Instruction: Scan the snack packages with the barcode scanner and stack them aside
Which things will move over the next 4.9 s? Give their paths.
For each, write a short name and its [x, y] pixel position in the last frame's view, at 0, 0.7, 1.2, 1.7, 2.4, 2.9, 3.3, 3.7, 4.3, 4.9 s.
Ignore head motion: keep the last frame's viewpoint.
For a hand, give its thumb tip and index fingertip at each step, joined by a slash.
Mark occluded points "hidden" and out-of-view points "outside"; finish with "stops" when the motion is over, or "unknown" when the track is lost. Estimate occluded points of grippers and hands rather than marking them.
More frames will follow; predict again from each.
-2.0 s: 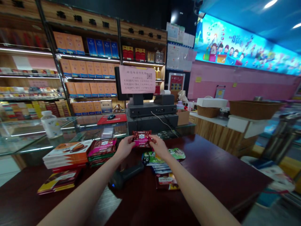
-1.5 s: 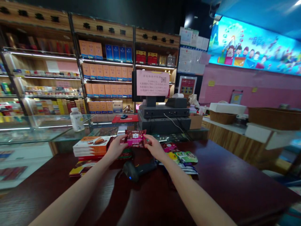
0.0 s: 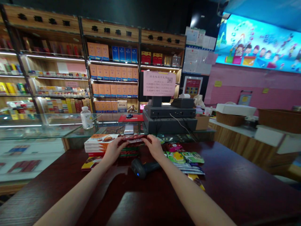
pink and maroon chocolate packet: [134, 139] [134, 139] [132, 140] [128, 142] [128, 143] [126, 144] [124, 144] [125, 143] [130, 143] [136, 144]
black handheld barcode scanner: [143, 168] [143, 168] [143, 168] [143, 168] [142, 167] [141, 151] [140, 151] [141, 158] [143, 168] [143, 168]
left hand: [128, 142]/[127, 141] [131, 146]/[127, 129] [126, 148]/[131, 132] [121, 148]/[127, 133] [120, 149]/[127, 135] unknown
right hand: [143, 138]/[144, 142] [143, 137]/[142, 140] [141, 139]/[140, 141] [148, 152]/[146, 147] [151, 172]/[143, 158] [147, 160]/[143, 141] [147, 159]/[143, 140] [148, 165]/[143, 146] [149, 176]/[142, 158] [143, 146]/[142, 140]

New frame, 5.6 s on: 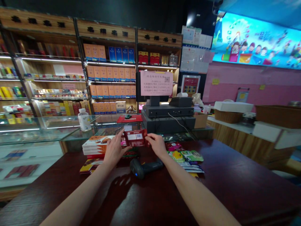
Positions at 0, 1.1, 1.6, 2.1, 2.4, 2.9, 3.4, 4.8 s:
pink and maroon chocolate packet: [135, 139] [128, 140] [126, 139] [125, 139] [127, 139] [123, 139] stops
left hand: [129, 146]/[123, 130] [116, 141]/[117, 142] [114, 140]/[116, 142] [113, 141]/[117, 142] [120, 142]/[125, 138] [140, 144]/[143, 142] [159, 147]/[161, 144] unknown
right hand: [146, 137]/[144, 139] [141, 140]/[134, 138] [132, 144]/[132, 136] [132, 146]/[131, 135] [138, 147]/[136, 138] [155, 148]/[153, 141] [177, 145]/[175, 142] [181, 145]/[178, 142]

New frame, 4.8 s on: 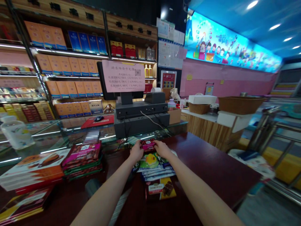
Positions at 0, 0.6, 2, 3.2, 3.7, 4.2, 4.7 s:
pink and maroon chocolate packet: [148, 146] [139, 141] [97, 147] [81, 156] [81, 156] [78, 155] [73, 159]
black handheld barcode scanner: [95, 188] [95, 188] [95, 188] [95, 188] [95, 188] [95, 188] [100, 192]
right hand: [156, 146]/[153, 143] [146, 148]/[149, 136] [106, 152]/[108, 141] [100, 162]/[91, 146] [101, 163]/[92, 147] [112, 165]/[103, 152] [109, 195]/[110, 176]

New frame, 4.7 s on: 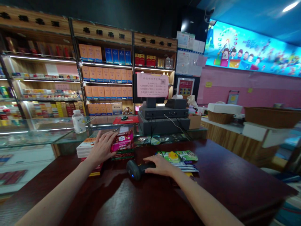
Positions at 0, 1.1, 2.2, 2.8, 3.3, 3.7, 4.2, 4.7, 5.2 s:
pink and maroon chocolate packet: [122, 142] [119, 140] [125, 142] [132, 148] [134, 144] [130, 144] [120, 142] [117, 142] [117, 142]
black handheld barcode scanner: [139, 169] [138, 150] [138, 168] [138, 168] [138, 168] [138, 168] [138, 168] [137, 166] [135, 148]
left hand: [115, 149]/[118, 134] [111, 148]/[115, 132] [118, 151]/[121, 134] [123, 139]/[123, 133] [129, 151]/[129, 133] [124, 149]/[128, 132] [113, 148]/[117, 132] [110, 148]/[115, 132] [110, 147]/[115, 131]
right hand: [146, 172]/[143, 160] [144, 159]/[142, 147] [146, 149]/[139, 139] [140, 142]/[137, 141] [142, 134]/[140, 137] [140, 135]/[138, 137] [145, 167]/[139, 154] [146, 171]/[138, 157] [142, 155]/[137, 138]

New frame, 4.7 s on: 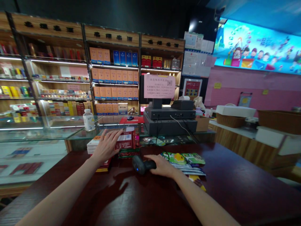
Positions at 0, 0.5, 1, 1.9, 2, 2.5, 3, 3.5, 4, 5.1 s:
pink and maroon chocolate packet: [125, 141] [124, 141] [125, 140] [129, 141] [131, 141] [134, 142] [133, 131] [129, 135] stops
black handheld barcode scanner: [143, 165] [142, 147] [142, 147] [142, 169] stops
left hand: [118, 146]/[123, 131] [118, 145]/[123, 130] [118, 145]/[123, 130] [123, 146]/[126, 132] [124, 147]/[128, 132] [128, 147]/[130, 131] [127, 132]/[123, 124] [122, 136]/[121, 131] [125, 140]/[126, 135] [124, 142]/[127, 137]
right hand: [152, 170]/[144, 157] [149, 155]/[144, 138] [148, 156]/[145, 137] [146, 150]/[144, 144] [145, 145]/[144, 140] [143, 141]/[143, 144] [143, 133]/[141, 134] [141, 137]/[136, 132] [137, 139]/[133, 135] [147, 151]/[143, 146]

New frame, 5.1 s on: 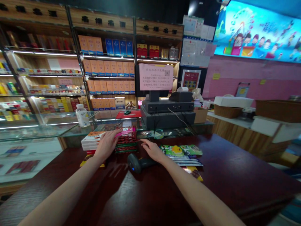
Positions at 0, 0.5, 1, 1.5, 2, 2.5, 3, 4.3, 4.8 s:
black handheld barcode scanner: [140, 163] [139, 164] [147, 171] [155, 177] stops
green panda snack package: [191, 150] [191, 150] [191, 150] [191, 150] [191, 150] [191, 149] [190, 147] [137, 140] [128, 143]
left hand: [119, 137]/[122, 132] [124, 142]/[128, 139] [134, 144]/[138, 142] [144, 145]/[148, 143] [166, 146]/[168, 141] [190, 154]/[185, 141] [190, 152]/[186, 139] [129, 148]/[131, 134] [119, 149]/[121, 138]
right hand: [144, 145]/[139, 140] [146, 155]/[140, 152] [152, 159]/[147, 155] [155, 159]/[151, 157] [180, 142]/[177, 139] [198, 145]/[196, 142] [198, 145]/[195, 142] [151, 145]/[145, 132] [139, 146]/[136, 139]

